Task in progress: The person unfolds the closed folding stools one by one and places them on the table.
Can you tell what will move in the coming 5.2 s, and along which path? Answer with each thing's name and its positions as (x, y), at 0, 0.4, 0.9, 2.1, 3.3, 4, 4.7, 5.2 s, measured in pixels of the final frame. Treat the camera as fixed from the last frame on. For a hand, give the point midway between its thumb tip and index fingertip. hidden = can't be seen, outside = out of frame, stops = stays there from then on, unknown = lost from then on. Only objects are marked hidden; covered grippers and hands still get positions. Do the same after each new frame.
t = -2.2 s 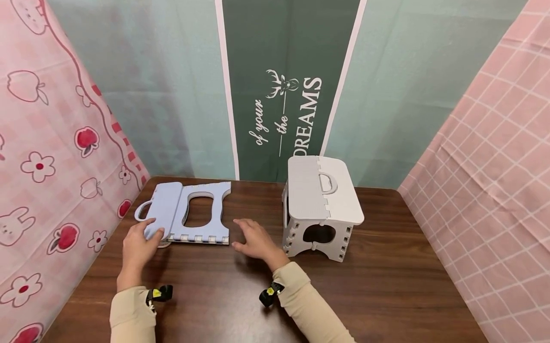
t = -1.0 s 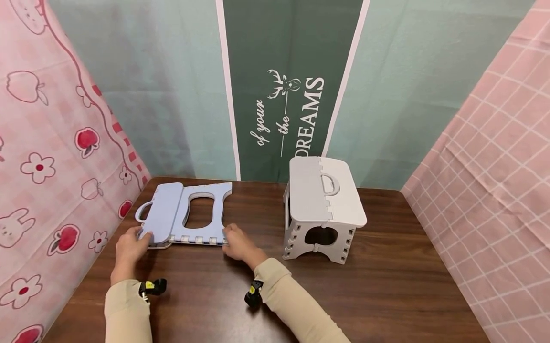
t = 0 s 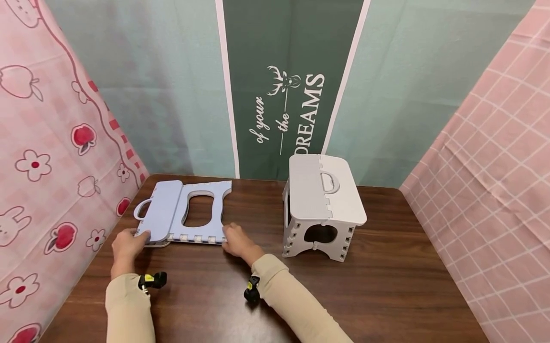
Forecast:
blue and white folding stool: (183, 212) (183, 212) (184, 211) (185, 202) (191, 197) (200, 192) (209, 188) (216, 188)
left hand: (141, 234) (144, 235) (145, 233) (146, 223) (156, 205) (173, 196) (186, 190) (197, 188)

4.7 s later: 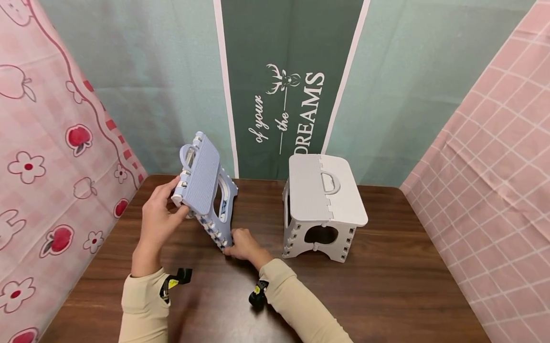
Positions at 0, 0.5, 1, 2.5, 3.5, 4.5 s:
blue and white folding stool: (207, 190) (214, 189) (221, 189) stops
left hand: (184, 191) (195, 190) (207, 190) (211, 193) (211, 194) (215, 207)
right hand: (231, 250) (231, 249) (231, 249) (230, 230) stops

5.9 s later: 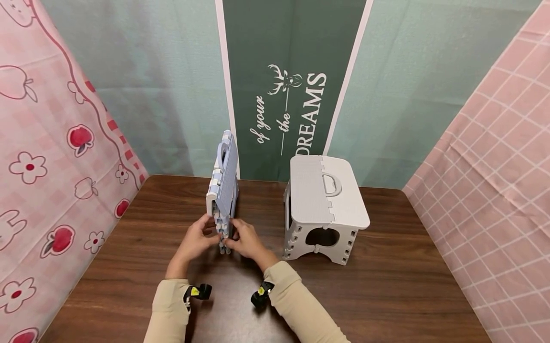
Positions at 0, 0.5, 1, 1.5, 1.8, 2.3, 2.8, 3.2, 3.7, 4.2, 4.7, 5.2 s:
left hand: (223, 229) (223, 229) (219, 229) (219, 228) (218, 227) (214, 227) (210, 229) (208, 229) (206, 229) (205, 230) stops
right hand: (229, 232) (229, 233) (233, 236) (238, 237) (239, 237) (242, 236) (243, 236) (245, 236) (246, 236) stops

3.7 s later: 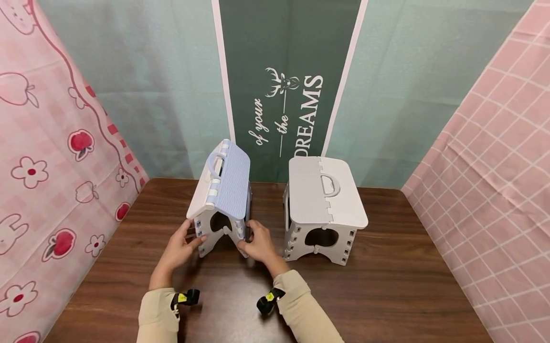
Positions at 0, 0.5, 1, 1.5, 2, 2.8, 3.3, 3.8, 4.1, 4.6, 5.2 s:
left hand: (206, 230) (204, 232) (202, 233) (202, 233) (202, 233) (203, 232) (201, 227) (195, 218) (196, 213) (202, 207) (212, 201)
right hand: (246, 237) (248, 237) (248, 237) (249, 238) (248, 239) (246, 239) (248, 227) (249, 217) (247, 210) (238, 207) (224, 204)

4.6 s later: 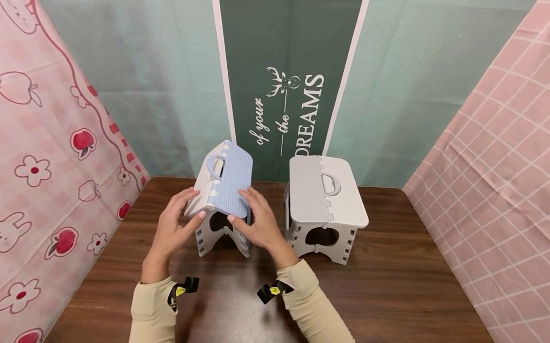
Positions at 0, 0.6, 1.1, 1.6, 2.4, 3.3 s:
left hand: (204, 206) (213, 200) (213, 201) (214, 202) (215, 206) (218, 209)
right hand: (239, 206) (225, 203) (227, 202) (227, 202) (228, 205) (228, 208)

